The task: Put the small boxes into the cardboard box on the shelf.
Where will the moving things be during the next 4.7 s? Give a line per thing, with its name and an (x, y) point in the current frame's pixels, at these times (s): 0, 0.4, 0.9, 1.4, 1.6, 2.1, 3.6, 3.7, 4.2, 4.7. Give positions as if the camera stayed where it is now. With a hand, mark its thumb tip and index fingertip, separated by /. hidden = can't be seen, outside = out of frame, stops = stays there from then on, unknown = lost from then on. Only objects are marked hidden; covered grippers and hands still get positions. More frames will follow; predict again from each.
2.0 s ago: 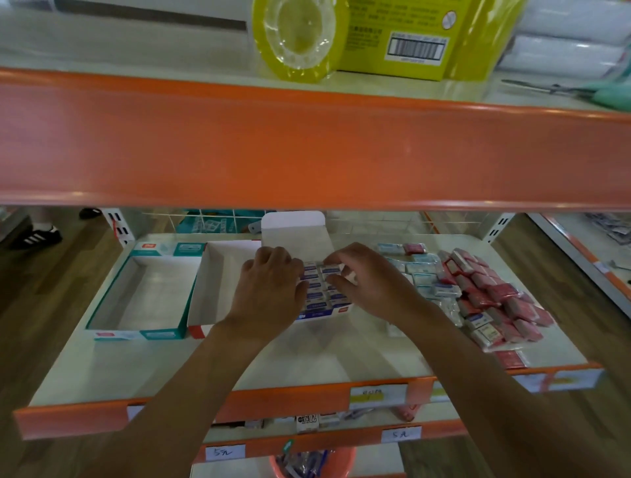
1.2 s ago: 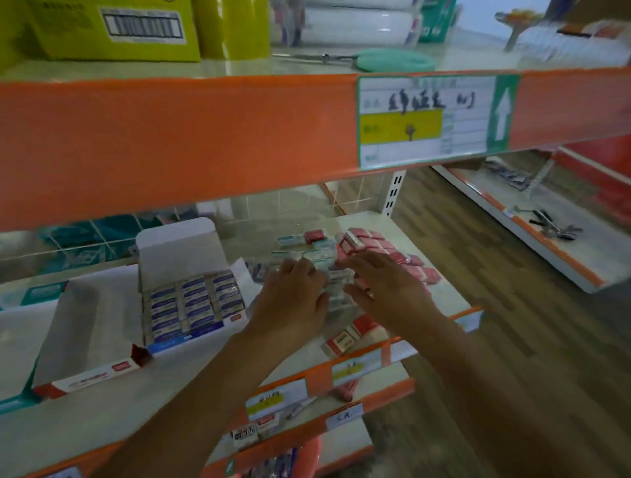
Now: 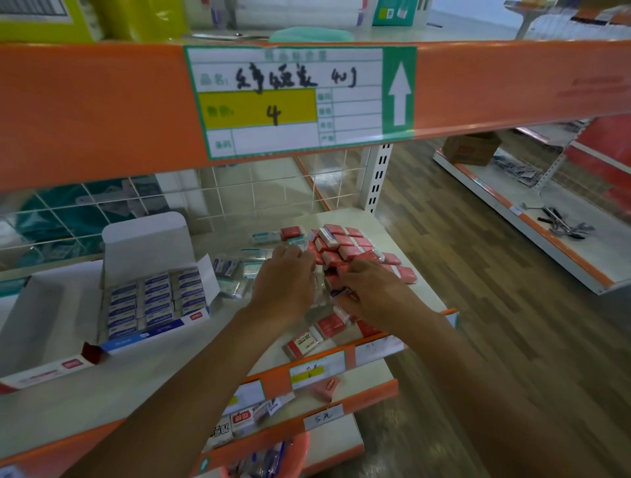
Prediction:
small blue and white box: hidden (313, 274) (312, 278) (310, 280) (302, 275) (240, 263) (160, 283) (163, 280) (165, 280) hidden
small blue and white box: hidden hidden hidden (347, 285) (332, 282) (273, 257) (177, 270) (179, 269) (180, 272) hidden
left hand: (314, 268)/(313, 257) (311, 275)/(309, 260) (316, 284)/(312, 264) (317, 284)/(315, 264) (313, 278)/(317, 255) (262, 271)/(253, 258) (161, 280)/(161, 276) (166, 277)/(164, 273) (169, 276)/(163, 270) (188, 264)/(184, 255)
right hand: (335, 292)/(330, 282) (322, 289)/(329, 279) (332, 278)/(331, 278) (337, 284)/(337, 280) (341, 284)/(333, 274) (278, 260)/(274, 253) (186, 268)/(185, 270) (186, 266)/(186, 267) (188, 280)/(190, 273) (203, 270)/(199, 258)

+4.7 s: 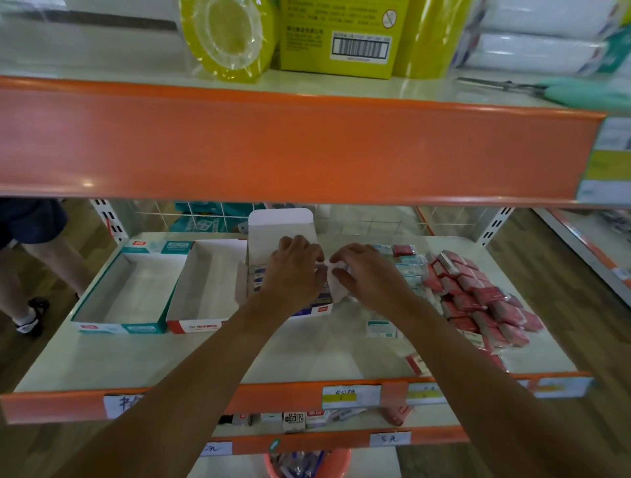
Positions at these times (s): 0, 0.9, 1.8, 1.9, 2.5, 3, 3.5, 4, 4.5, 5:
small blue and white box: hidden hidden (435, 260) (424, 258) (374, 259) (371, 255) (382, 246) (353, 252) (320, 270) (317, 281)
small blue and white box: hidden hidden hidden hidden hidden hidden hidden (318, 262) (299, 272) (305, 288)
left hand: (326, 260)/(320, 252) (417, 261)/(415, 248) (385, 263)/(387, 256) (377, 267)/(382, 256) (331, 263)/(336, 253) (343, 252)/(335, 243) (350, 240)/(344, 244) (318, 248)/(307, 255) (297, 277)/(297, 263) (302, 295)/(299, 287)
right hand: (336, 269)/(333, 257) (455, 261)/(456, 259) (438, 270)/(435, 244) (432, 270)/(424, 241) (371, 271)/(368, 248) (369, 268)/(360, 244) (374, 249)/(377, 245) (354, 261)/(351, 245) (324, 272)/(326, 264) (317, 282)/(320, 270)

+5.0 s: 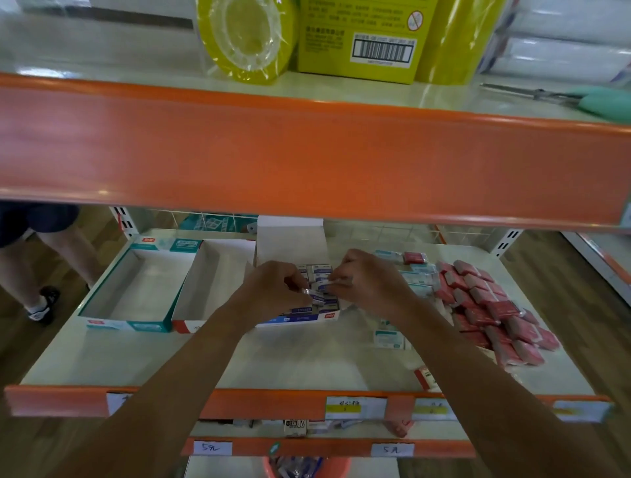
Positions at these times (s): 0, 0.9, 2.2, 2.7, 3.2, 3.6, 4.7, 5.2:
small blue and white box: hidden hidden hidden hidden (364, 266) (352, 276) hidden (321, 296)
left hand: (309, 301)/(306, 292) (328, 291)/(317, 284) (365, 271)/(360, 262) (360, 262)/(361, 250) (374, 271)/(363, 266) (341, 267)/(342, 269) (329, 295)/(318, 294) (320, 304)/(312, 303)
right hand: (324, 287)/(328, 276) (325, 298)/(329, 288) (390, 266)/(389, 262) (425, 266)/(417, 257) (410, 283)/(403, 273) (367, 279)/(363, 266) (339, 286)/(338, 280) (317, 301)/(324, 294)

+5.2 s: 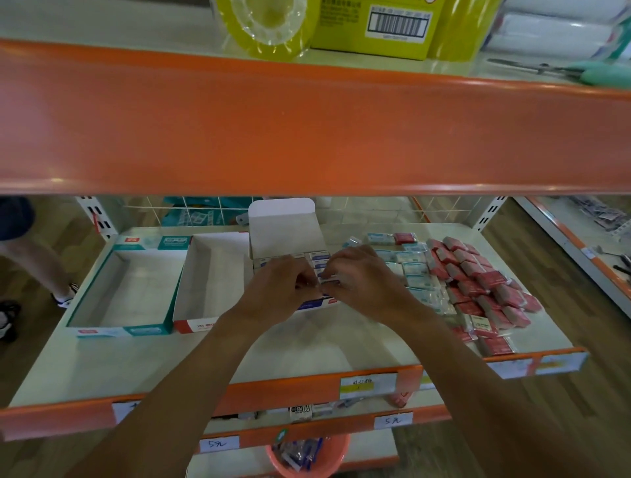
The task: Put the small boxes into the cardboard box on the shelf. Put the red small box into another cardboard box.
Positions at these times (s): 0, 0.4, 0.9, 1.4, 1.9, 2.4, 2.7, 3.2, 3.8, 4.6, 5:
left hand: (323, 290)/(315, 290) (315, 293)/(313, 288) (313, 292)/(316, 291) (305, 277)/(301, 271) (298, 284)/(287, 270) (299, 281)/(287, 273) (308, 286)/(300, 255) (313, 291)/(304, 259) (328, 294)/(313, 256) (460, 325)/(449, 319) (465, 343)/(458, 317)
right hand: (320, 288)/(325, 280) (330, 286)/(334, 283) (318, 296)/(323, 288) (323, 286)/(320, 268) (332, 274)/(324, 259) (330, 272)/(326, 251) (325, 269)/(318, 252) (320, 277)/(313, 258) (330, 274)/(327, 251) (483, 319)/(472, 310) (481, 345)/(468, 318)

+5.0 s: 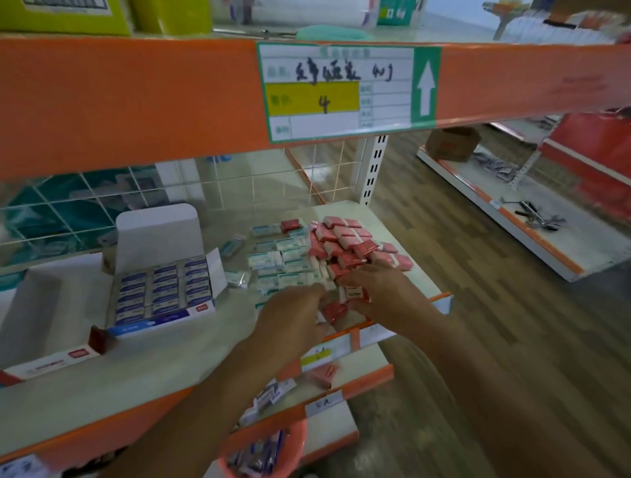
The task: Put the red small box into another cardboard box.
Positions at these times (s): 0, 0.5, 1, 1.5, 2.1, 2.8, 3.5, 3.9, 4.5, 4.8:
small red box with cream label: hidden (278, 282) (208, 285) (104, 298) outside (28, 289) (44, 290) (61, 294) hidden hidden
small red box with cream label: (354, 294) (313, 276) (242, 274) (130, 285) (12, 305) (38, 294) (50, 281) (58, 290) (65, 285) (69, 282)
left hand: (335, 317)/(330, 293) (288, 276)/(280, 272) (200, 269)/(195, 260) (87, 286)/(81, 262) outside (17, 302)/(20, 275) (39, 291)/(34, 280) (34, 298)/(37, 276) (51, 300)/(63, 289) (47, 304)/(58, 287)
right hand: (358, 314)/(344, 291) (301, 285)/(297, 262) (229, 288)/(224, 266) (126, 301)/(112, 278) (4, 318)/(17, 284) (37, 310)/(40, 275) (51, 295)/(53, 275) (64, 283)/(71, 273) (60, 288)/(52, 274) (71, 283)/(78, 273)

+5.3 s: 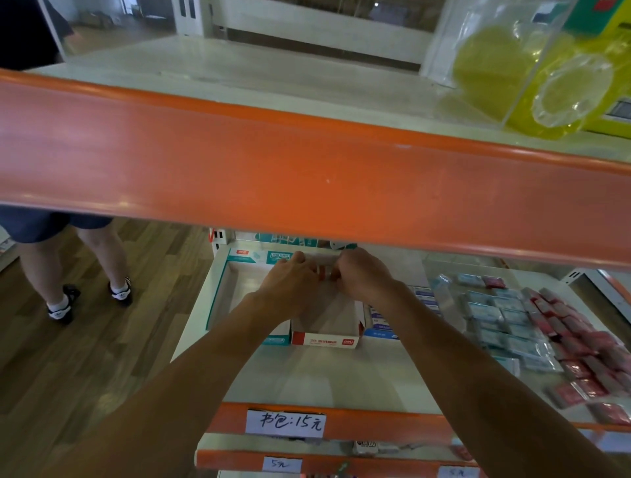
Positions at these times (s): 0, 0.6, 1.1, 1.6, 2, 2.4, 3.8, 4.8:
small red box with cream label: (325, 272) (328, 270) (337, 273) (348, 277) (348, 277) (348, 277) (348, 277) hidden
small red box with cream label: (566, 394) (566, 394) (566, 394) (574, 395) (580, 396) (586, 397) (545, 332) (407, 294)
small red box with cream label: (610, 413) (610, 413) (610, 413) (611, 413) (612, 412) (613, 412) (557, 332) (446, 297)
left hand: (316, 288)/(324, 272) (320, 287)/(327, 272) (382, 276)/(379, 263) (520, 342)/(510, 328) (604, 397)/(577, 377) (584, 396)/(578, 386) (542, 350)/(537, 326) (413, 301)/(405, 271)
right hand: (336, 277)/(339, 273) (333, 274)/(333, 272) (391, 285)/(388, 259) (521, 339)/(510, 316) (599, 387)/(588, 379) (615, 406)/(612, 392) (552, 335)/(552, 318) (437, 307)/(436, 279)

